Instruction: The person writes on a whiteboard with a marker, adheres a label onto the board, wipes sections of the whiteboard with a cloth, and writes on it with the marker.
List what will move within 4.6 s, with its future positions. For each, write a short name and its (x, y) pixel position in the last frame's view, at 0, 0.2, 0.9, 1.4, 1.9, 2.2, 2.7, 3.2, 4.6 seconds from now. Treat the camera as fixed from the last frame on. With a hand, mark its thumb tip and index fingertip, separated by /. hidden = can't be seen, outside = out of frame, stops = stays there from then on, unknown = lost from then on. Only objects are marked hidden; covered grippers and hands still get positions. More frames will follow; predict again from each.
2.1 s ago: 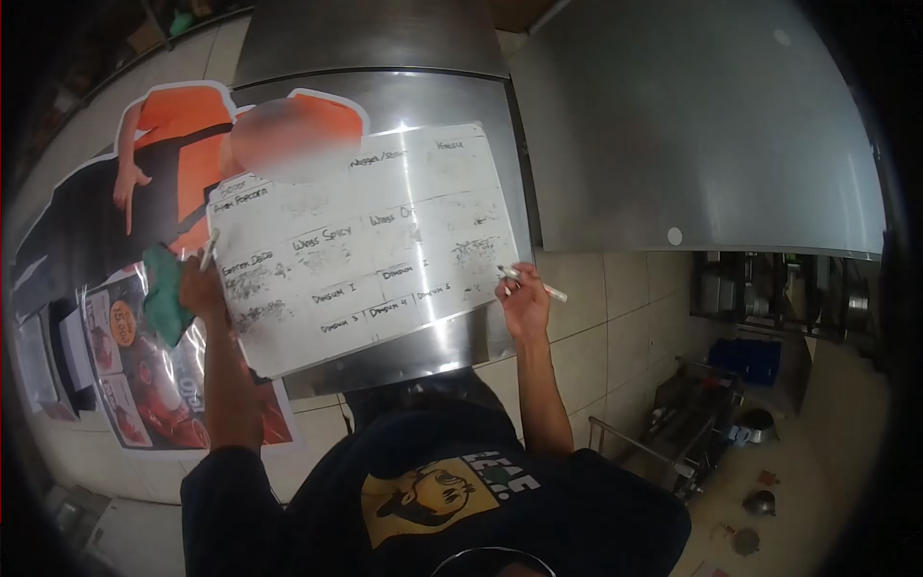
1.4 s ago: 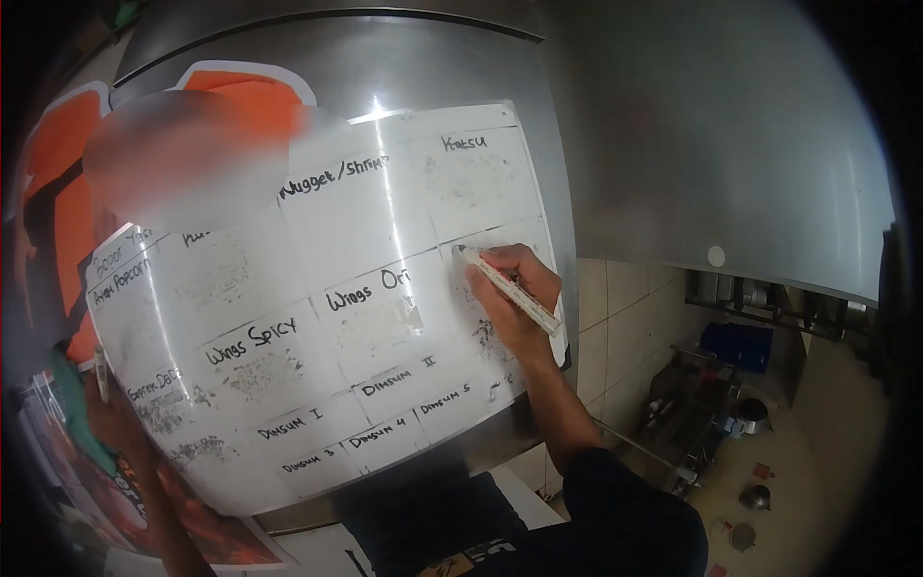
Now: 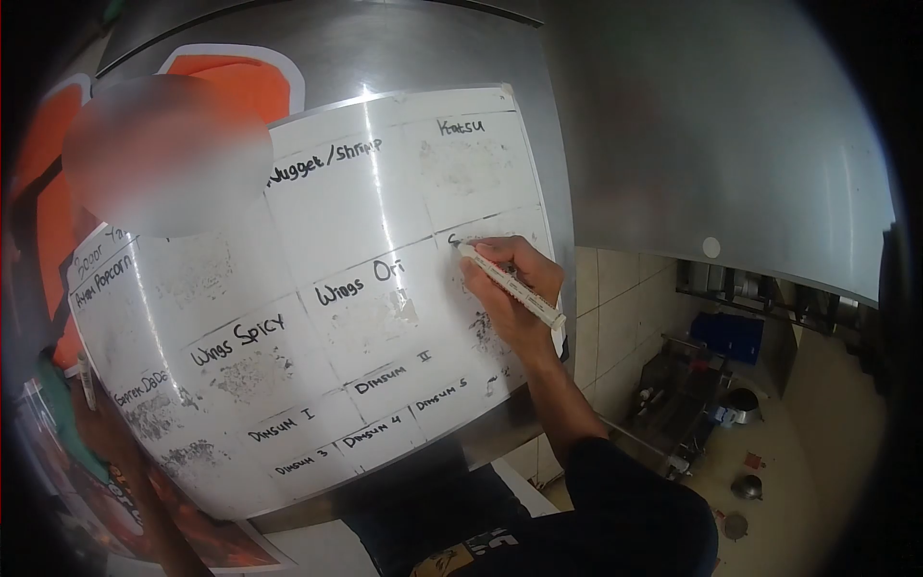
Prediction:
white marker with black tip: (512, 286) (514, 289) (519, 284) (523, 288) (523, 285) (528, 282) (528, 286) (535, 280) (539, 275)
right hand: (470, 265)/(482, 253) (473, 266)/(486, 256) (478, 261)/(489, 250) (482, 264)/(492, 256) (482, 258)/(492, 251) (485, 259)/(495, 252) (488, 261)/(498, 252) (489, 258)/(500, 246) (499, 250)/(507, 248)

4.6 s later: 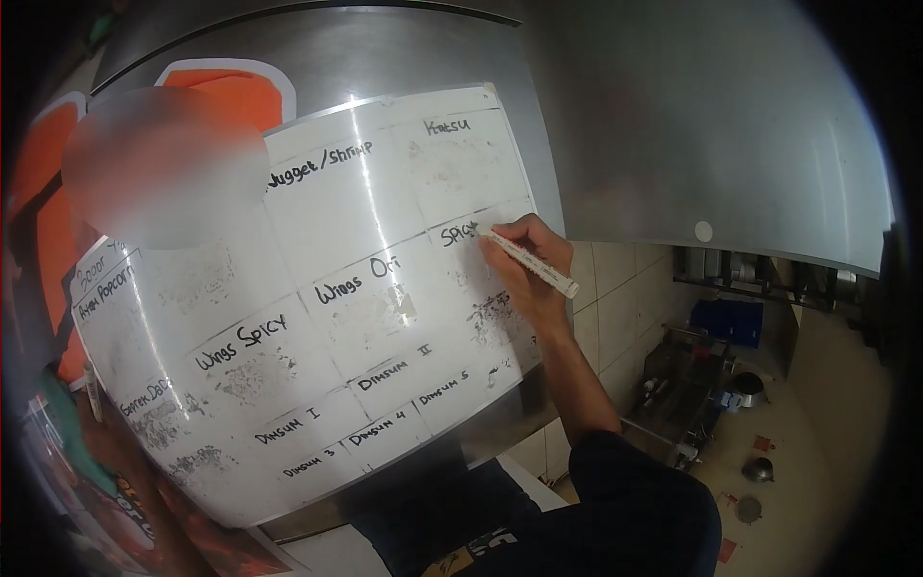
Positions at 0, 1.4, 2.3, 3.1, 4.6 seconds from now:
white marker with black tip: (531, 263) (553, 249) (545, 253) (548, 259) (560, 247)
right hand: (490, 241)/(498, 239) (509, 229)/(515, 219) (506, 241)/(512, 231) (511, 240)/(518, 233) (521, 232)/(528, 222)

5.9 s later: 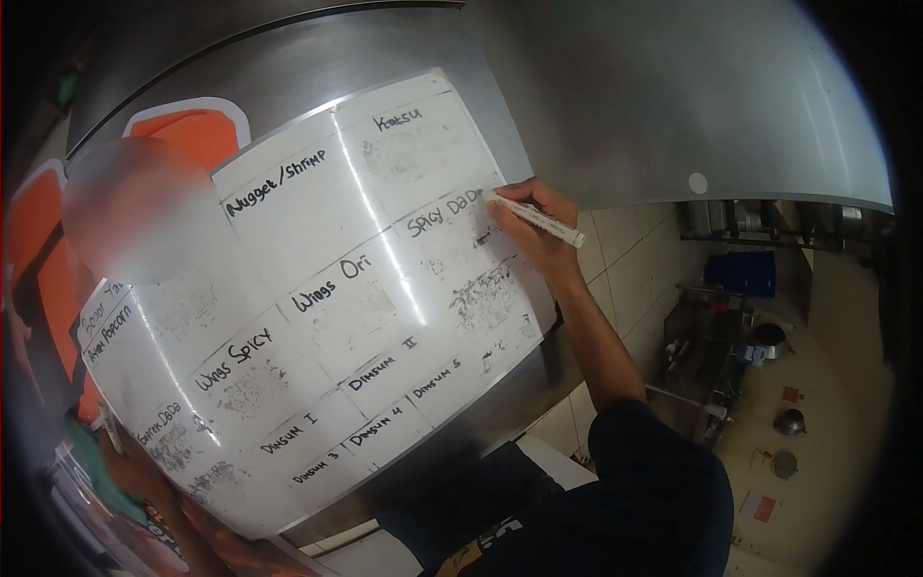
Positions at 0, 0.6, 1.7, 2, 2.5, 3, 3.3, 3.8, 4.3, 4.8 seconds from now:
white marker with black tip: (538, 219) (541, 220) (539, 326) (537, 327) (540, 333) (534, 323) (528, 328) (528, 327) (529, 322) (521, 358)
white capped marker: (113, 431) (114, 434) (113, 416) (114, 415) (114, 418) (113, 417) (114, 419) (112, 419) (116, 417) (102, 452)
left hand: (111, 425)/(103, 419) (113, 424)/(107, 419) (113, 427)/(111, 428) (113, 423)/(116, 430) (117, 424)/(113, 424) (114, 425)/(111, 423) (116, 427)/(109, 424) (111, 421)/(113, 430) (117, 422)/(112, 424) (115, 458)/(111, 448)
right hand: (497, 205)/(504, 197) (497, 206)/(505, 202) (501, 306)/(507, 296) (500, 307)/(507, 292) (502, 315)/(509, 303) (495, 309)/(502, 295) (489, 317)/(495, 303) (491, 317)/(496, 304) (490, 313)/(494, 305) (455, 370)/(463, 362)

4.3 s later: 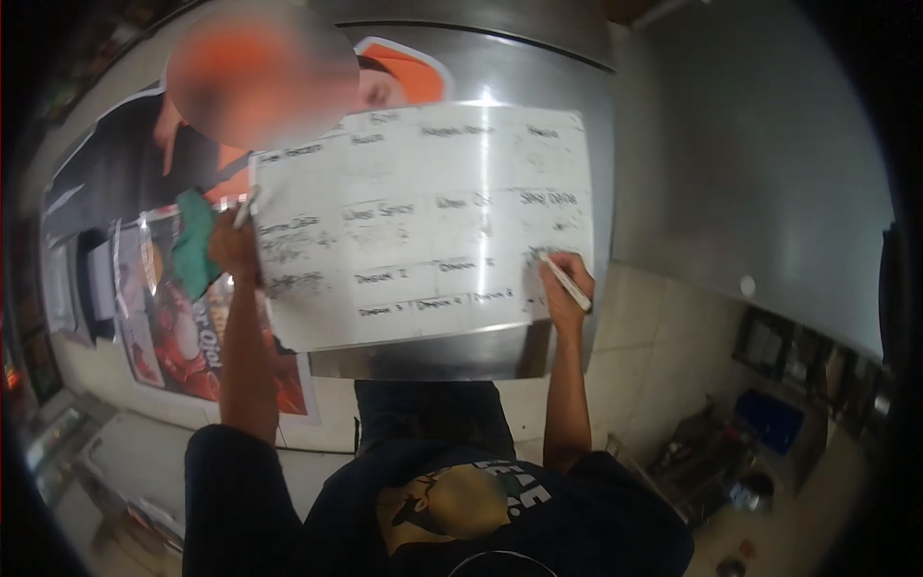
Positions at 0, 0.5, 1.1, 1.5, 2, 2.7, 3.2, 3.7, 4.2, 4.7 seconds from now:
white marker with black tip: (567, 283) (553, 282) (624, 303) (343, 453) outside outside outside outside outside outside
white capped marker: (245, 209) (227, 217) (258, 417) (304, 522) outside outside outside outside outside outside
white printed label: hidden hidden hidden outside outside outside outside (318, 576) outside outside
left hand: (244, 212)/(236, 212) (237, 225)/(237, 219) (337, 383)/(337, 370) (324, 525)/(318, 512) outside outside outside outside outside outside
right hand: (547, 264)/(551, 262) (515, 271)/(522, 268) (600, 290)/(597, 277) (323, 459)/(318, 444) outside outside outside outside outside outside

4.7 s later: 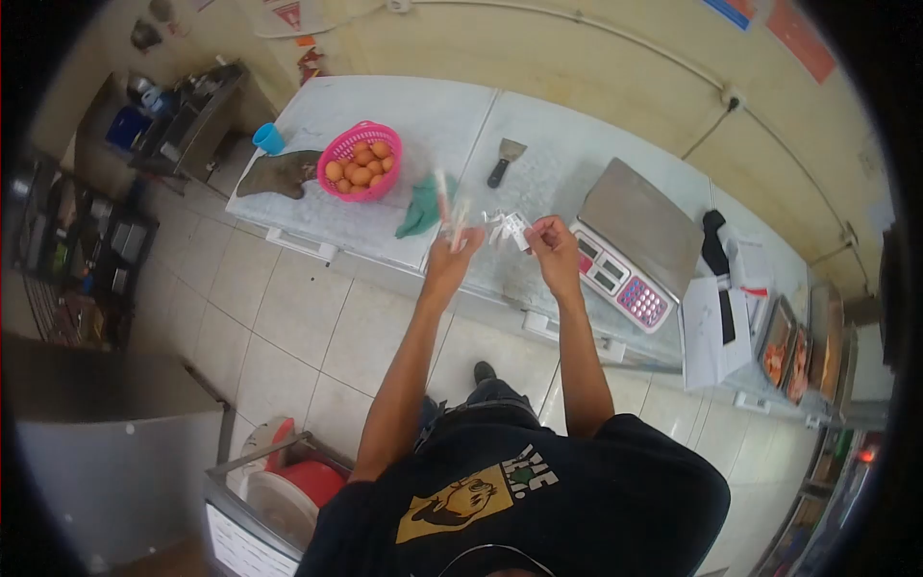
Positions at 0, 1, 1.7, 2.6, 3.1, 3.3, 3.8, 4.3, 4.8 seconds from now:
white marker with black tip: (443, 199) (489, 211) (501, 234) (423, 203) (275, 285) (238, 382) outside outside outside
white capped marker: (459, 225) (498, 226) (501, 249) (441, 215) (298, 282) (251, 378) outside outside outside
white printed label: (500, 226) (516, 225) (508, 233) (476, 216) (314, 263) (275, 351) (261, 563) outside outside
white printed label: (518, 234) (514, 242) (516, 242) (494, 239) (469, 241) (394, 258) (255, 526) (245, 562) (223, 531)
left hand: (478, 233)/(473, 242) (496, 245)/(487, 241) (493, 262)/(484, 250) (473, 222)/(460, 224) (320, 271)/(317, 276) (264, 369)/(270, 381) (261, 573)/(266, 571) outside (224, 574)/outside
right hand: (528, 231)/(533, 232) (523, 227)/(525, 227) (517, 227)/(518, 223) (500, 224)/(499, 216) (459, 212)/(461, 199) (372, 272)/(372, 260) (248, 550)/(230, 541) outside (206, 543)/(208, 541)

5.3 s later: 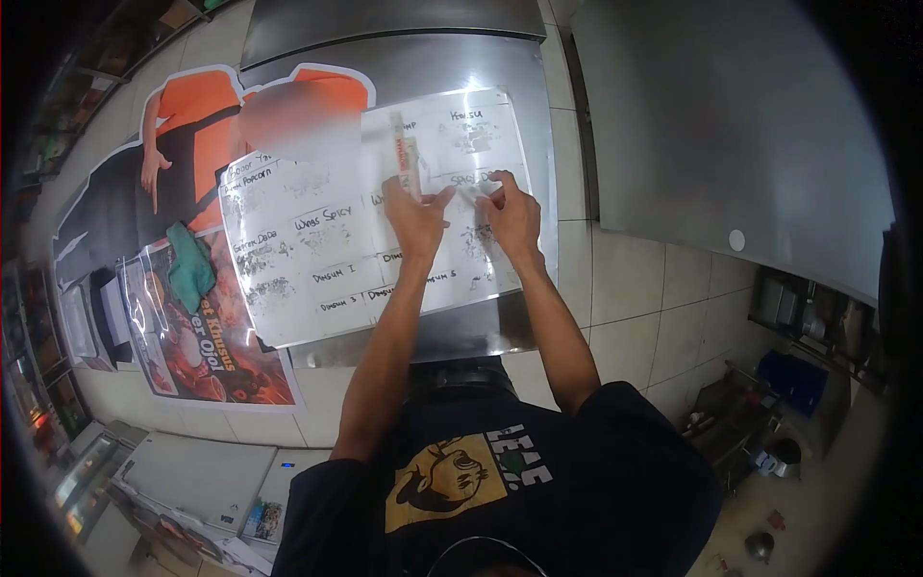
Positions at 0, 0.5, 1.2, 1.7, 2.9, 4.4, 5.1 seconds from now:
white marker with black tip: (401, 149) (447, 145) (459, 151) stops
white capped marker: (412, 166) (453, 162) (464, 167) stops
white printed label: (461, 192) (478, 188) (480, 199) stops
left hand: (455, 187)/(416, 182) (469, 186)/(438, 169) (465, 194)/(443, 172) stops

